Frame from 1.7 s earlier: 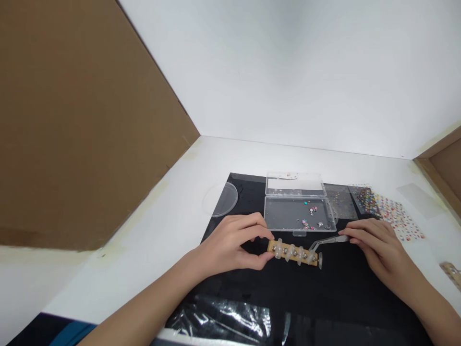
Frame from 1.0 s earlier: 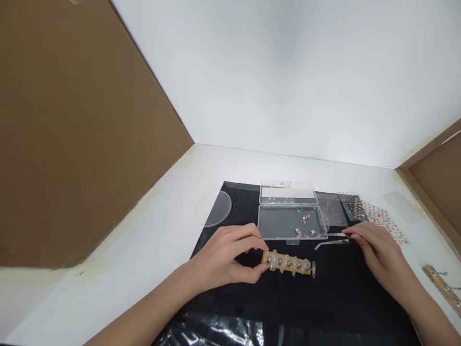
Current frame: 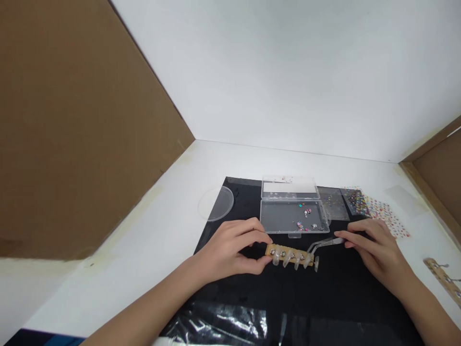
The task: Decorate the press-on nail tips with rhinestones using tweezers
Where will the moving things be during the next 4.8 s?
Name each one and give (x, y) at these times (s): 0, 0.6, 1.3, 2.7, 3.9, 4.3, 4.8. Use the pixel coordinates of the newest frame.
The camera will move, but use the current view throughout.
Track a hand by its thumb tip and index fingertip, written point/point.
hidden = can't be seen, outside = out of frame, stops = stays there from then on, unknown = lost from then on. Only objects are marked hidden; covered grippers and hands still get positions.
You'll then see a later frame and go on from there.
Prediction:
left hand: (269, 251)/(270, 246) (270, 251)/(270, 245) (271, 253)/(272, 247) (272, 258)/(273, 252) stops

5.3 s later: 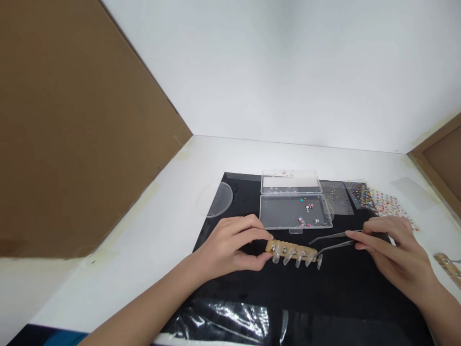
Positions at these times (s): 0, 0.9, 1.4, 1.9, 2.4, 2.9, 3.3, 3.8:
curved metal tweezers: (346, 239) (350, 241) (354, 243) stops
right hand: (362, 232)/(344, 234) (362, 235)/(347, 242) (374, 237)/(357, 252) (374, 249)/(354, 254) (384, 253)/(360, 254) (351, 261)/(353, 250) (370, 251)/(357, 257) (384, 246)/(359, 253)

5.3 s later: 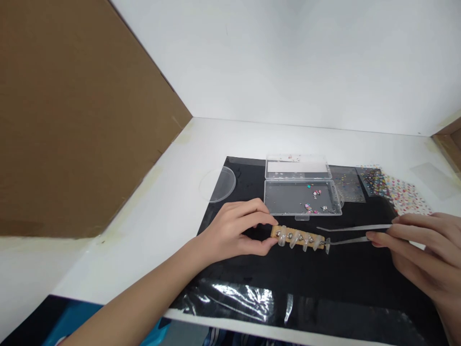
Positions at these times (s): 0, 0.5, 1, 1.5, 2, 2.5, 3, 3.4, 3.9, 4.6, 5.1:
right hand: (397, 229)/(372, 236) (377, 224)/(366, 236) (383, 223)/(369, 235) (386, 223)/(370, 235) (387, 224)/(372, 235) (383, 224)/(368, 237) (384, 225)/(370, 236) (384, 225)/(371, 236) (385, 225)/(370, 235) (389, 225)/(368, 237) (384, 224)/(369, 236)

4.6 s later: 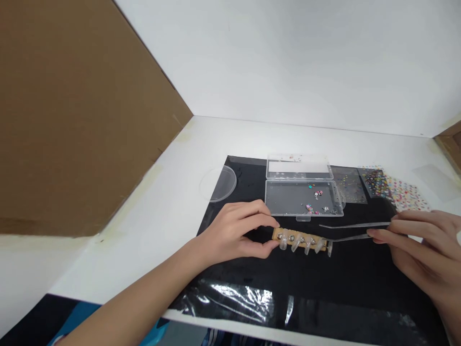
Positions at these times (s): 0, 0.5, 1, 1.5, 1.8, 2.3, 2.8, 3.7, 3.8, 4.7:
curved metal tweezers: (367, 231) (366, 231) (361, 222) (354, 228) (353, 228) (352, 228) (349, 229) (349, 226) (352, 225) (347, 231)
right hand: (391, 228)/(370, 239) (386, 226)/(371, 238) (376, 220)/(365, 226) (365, 226)/(359, 233) (363, 225)/(357, 232) (359, 226)/(355, 234) (358, 227)/(352, 235) (360, 225)/(355, 231) (362, 222)/(356, 230) (356, 229)/(350, 236)

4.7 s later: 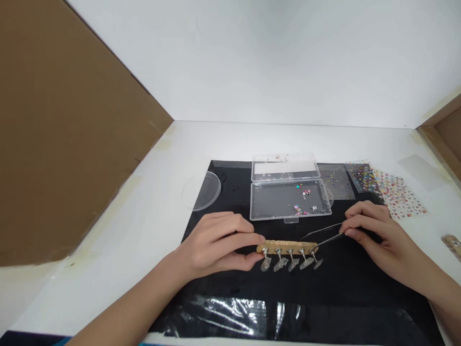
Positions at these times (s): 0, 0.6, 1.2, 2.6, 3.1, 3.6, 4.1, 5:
wooden nail tip stand: (288, 249) (289, 254) (288, 247) (292, 241) stops
curved metal tweezers: (337, 230) (339, 232) (348, 225) (346, 224) (346, 223) (347, 222) (347, 225) (346, 226)
left hand: (264, 249)/(263, 240) (262, 260)/(262, 255) (266, 257)/(260, 243) (269, 244)/(264, 237) stops
right hand: (345, 227)/(341, 235) (348, 230)/(342, 236) (357, 222)/(352, 229) (361, 222)/(338, 213) (360, 220)/(336, 211) (361, 221)/(339, 213) stops

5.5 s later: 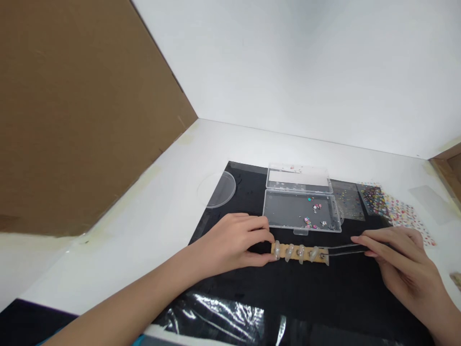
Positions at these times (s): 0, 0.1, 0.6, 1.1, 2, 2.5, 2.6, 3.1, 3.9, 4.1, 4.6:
curved metal tweezers: (357, 248) (354, 247) (364, 241) (365, 240) (367, 236) (373, 236) (372, 238) (371, 239) (348, 243) (348, 244) (354, 235)
right hand: (373, 246)/(347, 238) (371, 246)/(346, 239) (374, 243)/(358, 238) (376, 241)/(357, 235) (380, 236)/(360, 226) (382, 236)/(366, 229) (380, 237)/(363, 231) (377, 238)/(362, 232) (357, 242)/(341, 230) (358, 242)/(342, 231) (367, 236)/(348, 223)

